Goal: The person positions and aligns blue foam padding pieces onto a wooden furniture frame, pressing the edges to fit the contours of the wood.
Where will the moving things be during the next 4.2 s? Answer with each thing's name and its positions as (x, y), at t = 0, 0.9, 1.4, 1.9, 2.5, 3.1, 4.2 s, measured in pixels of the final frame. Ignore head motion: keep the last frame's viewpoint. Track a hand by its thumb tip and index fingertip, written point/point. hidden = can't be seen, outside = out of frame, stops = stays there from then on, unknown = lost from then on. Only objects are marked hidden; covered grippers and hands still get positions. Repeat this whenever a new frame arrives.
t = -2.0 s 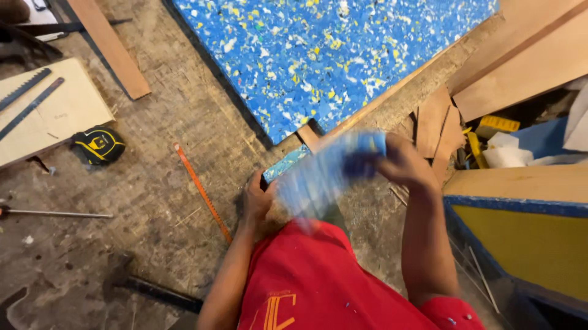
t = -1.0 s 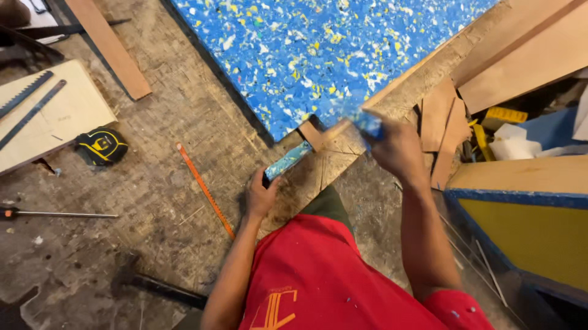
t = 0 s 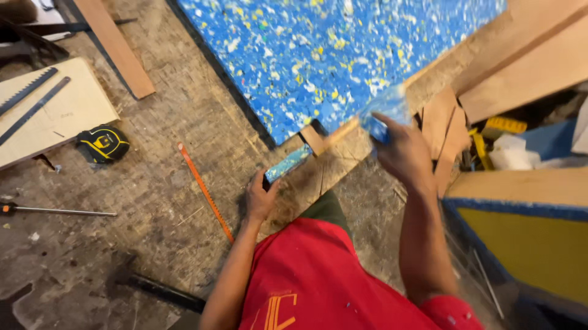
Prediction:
medium rectangular blue foam piece: (384, 114) (350, 126) (325, 196) (405, 107) (364, 133) (382, 135) (342, 210)
left hand: (278, 180)/(268, 169) (281, 181)/(271, 169) (281, 183)/(268, 169) (279, 183)/(271, 173) (279, 183)/(265, 173) (277, 172)/(277, 171) (288, 147)/(276, 135)
right hand: (378, 147)/(372, 128) (375, 151)/(370, 141) (372, 175)/(366, 169) (389, 146)/(380, 118) (391, 155)/(400, 131) (399, 152)/(406, 142) (391, 187)/(384, 189)

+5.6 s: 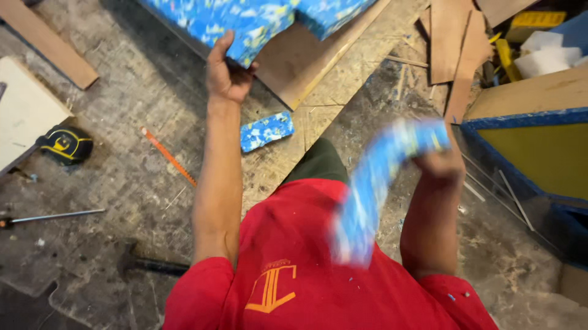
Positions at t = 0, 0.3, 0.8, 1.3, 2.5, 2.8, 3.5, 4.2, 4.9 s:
large blue speckled foam sheet: (253, 16) (257, 16) (251, 11) (239, 2) (242, 22) (249, 68) stops
medium rectangular blue foam piece: (375, 174) (341, 188) (390, 82) (319, 134) (392, 63) (366, 89) (153, 172) (160, 176) (160, 176)
small blue foam block: (266, 131) (266, 131) (266, 131) (266, 131) (266, 131) (266, 131) (266, 131) (276, 144) (248, 137)
left hand: (234, 34)/(233, 35) (233, 40)/(236, 48) (235, 45)/(239, 48) (230, 39)/(239, 55) (245, 66)/(239, 74) (224, 134)/(222, 125) (173, 183)/(168, 188) (277, 160)/(252, 143) (235, 114)/(232, 108)
right hand: (412, 143)/(388, 136) (384, 150)/(376, 151) (383, 103)/(383, 115) (357, 159)/(349, 137) (411, 89)/(419, 82) (388, 115)/(394, 108) (306, 139)/(309, 127) (290, 147)/(302, 122) (340, 95)/(338, 92)

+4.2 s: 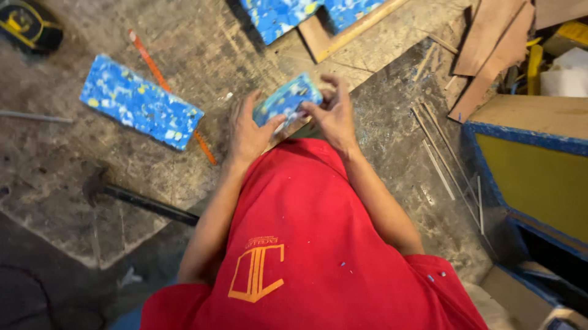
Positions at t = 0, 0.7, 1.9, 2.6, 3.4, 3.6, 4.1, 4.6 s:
large blue speckled foam sheet: (303, 11) (303, 11) outside outside outside stops
small blue foam block: (288, 103) (257, 86) (269, 22) outside (365, 1) (361, 2) (340, 12) (338, 4)
left hand: (284, 121)/(260, 94) (247, 53)/(245, 45) outside outside outside outside (326, 37)/(307, 27) (318, 34)/(305, 26)
right hand: (302, 110)/(322, 84) (375, 64)/(371, 58) outside outside (397, 12)/(389, 16) (377, 11)/(378, 21) (375, 6)/(375, 19) (372, 0)/(373, 14)

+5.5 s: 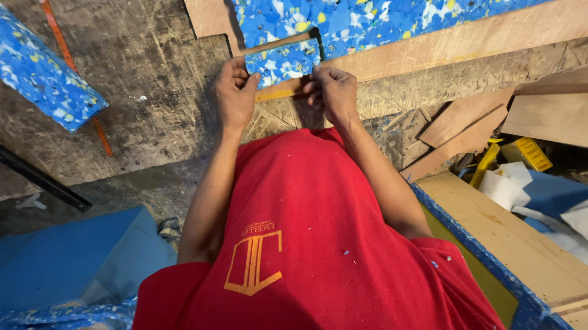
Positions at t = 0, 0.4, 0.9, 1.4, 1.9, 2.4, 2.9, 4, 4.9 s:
small blue foam block: (283, 62) (286, 58) (284, 57) (286, 55) (284, 56) (263, 64) (267, 67) (266, 66) (303, 51)
left hand: (259, 79)/(248, 66) (261, 77)/(250, 65) (262, 74)/(252, 62) (263, 68)/(248, 56) (260, 67)/(248, 55) (256, 67)/(251, 57) (258, 64)/(255, 59) (261, 59)/(253, 46) (262, 61)/(260, 53)
right hand: (316, 70)/(312, 84) (319, 65)/(313, 79) (321, 63)/(315, 77) (322, 62)/(316, 76) (315, 72)/(311, 88) (254, 57)/(250, 45) (258, 62)/(254, 38) (261, 58)/(259, 42) (327, 98)/(322, 98)

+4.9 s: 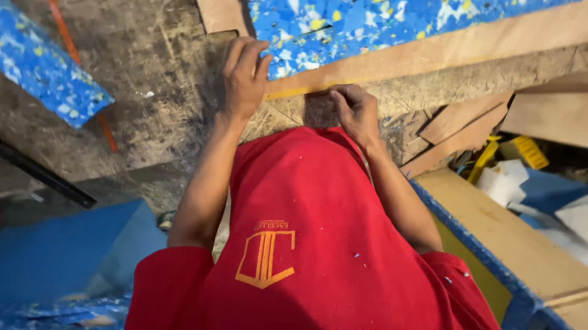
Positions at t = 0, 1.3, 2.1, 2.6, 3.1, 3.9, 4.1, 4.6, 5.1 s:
left hand: (273, 57)/(271, 49) (331, 68)/(324, 49) (327, 53)/(331, 51) (325, 64)/(324, 52) (329, 41)/(328, 21) (333, 27)/(328, 24) (333, 23)/(328, 23) (322, 42)/(317, 27) (318, 27)/(314, 33)
right hand: (336, 96)/(331, 96) (351, 54)/(353, 52) (350, 57)/(347, 52) (347, 60)/(345, 51) (329, 63)/(341, 46) (332, 43)/(338, 42) (335, 42)/(338, 43) (337, 40)/(339, 27) (327, 24)/(327, 26)

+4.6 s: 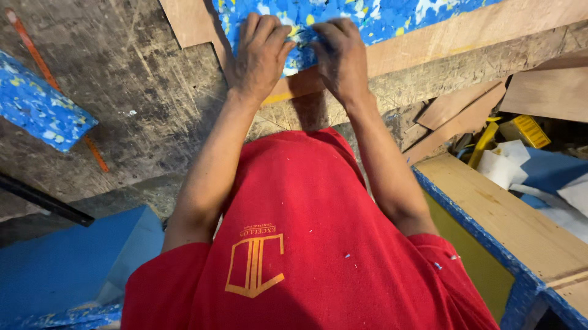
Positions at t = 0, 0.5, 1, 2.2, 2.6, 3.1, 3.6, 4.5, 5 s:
large blue speckled foam sheet: (354, 16) (354, 16) (354, 16) (354, 16) (354, 16) (354, 16) (354, 16) outside hidden
small blue foam block: (296, 55) (296, 55) (296, 55) (296, 55) (296, 55) (296, 55) (296, 55) (303, 52) (376, 64)
left hand: (298, 48)/(290, 33) (291, 33)/(288, 39) (260, 52)/(254, 38) (258, 63)/(248, 50) (269, 57)/(260, 48) (287, 60)/(279, 39) (303, 46)/(321, 33) (349, 87)/(351, 40) (418, 19)/outside
right hand: (312, 45)/(313, 31) (300, 29)/(301, 31) (318, 41)/(315, 36) (310, 38)/(303, 36) (385, 58)/(377, 59) (428, 62)/(420, 60) (423, 99)/(418, 95) outside unknown

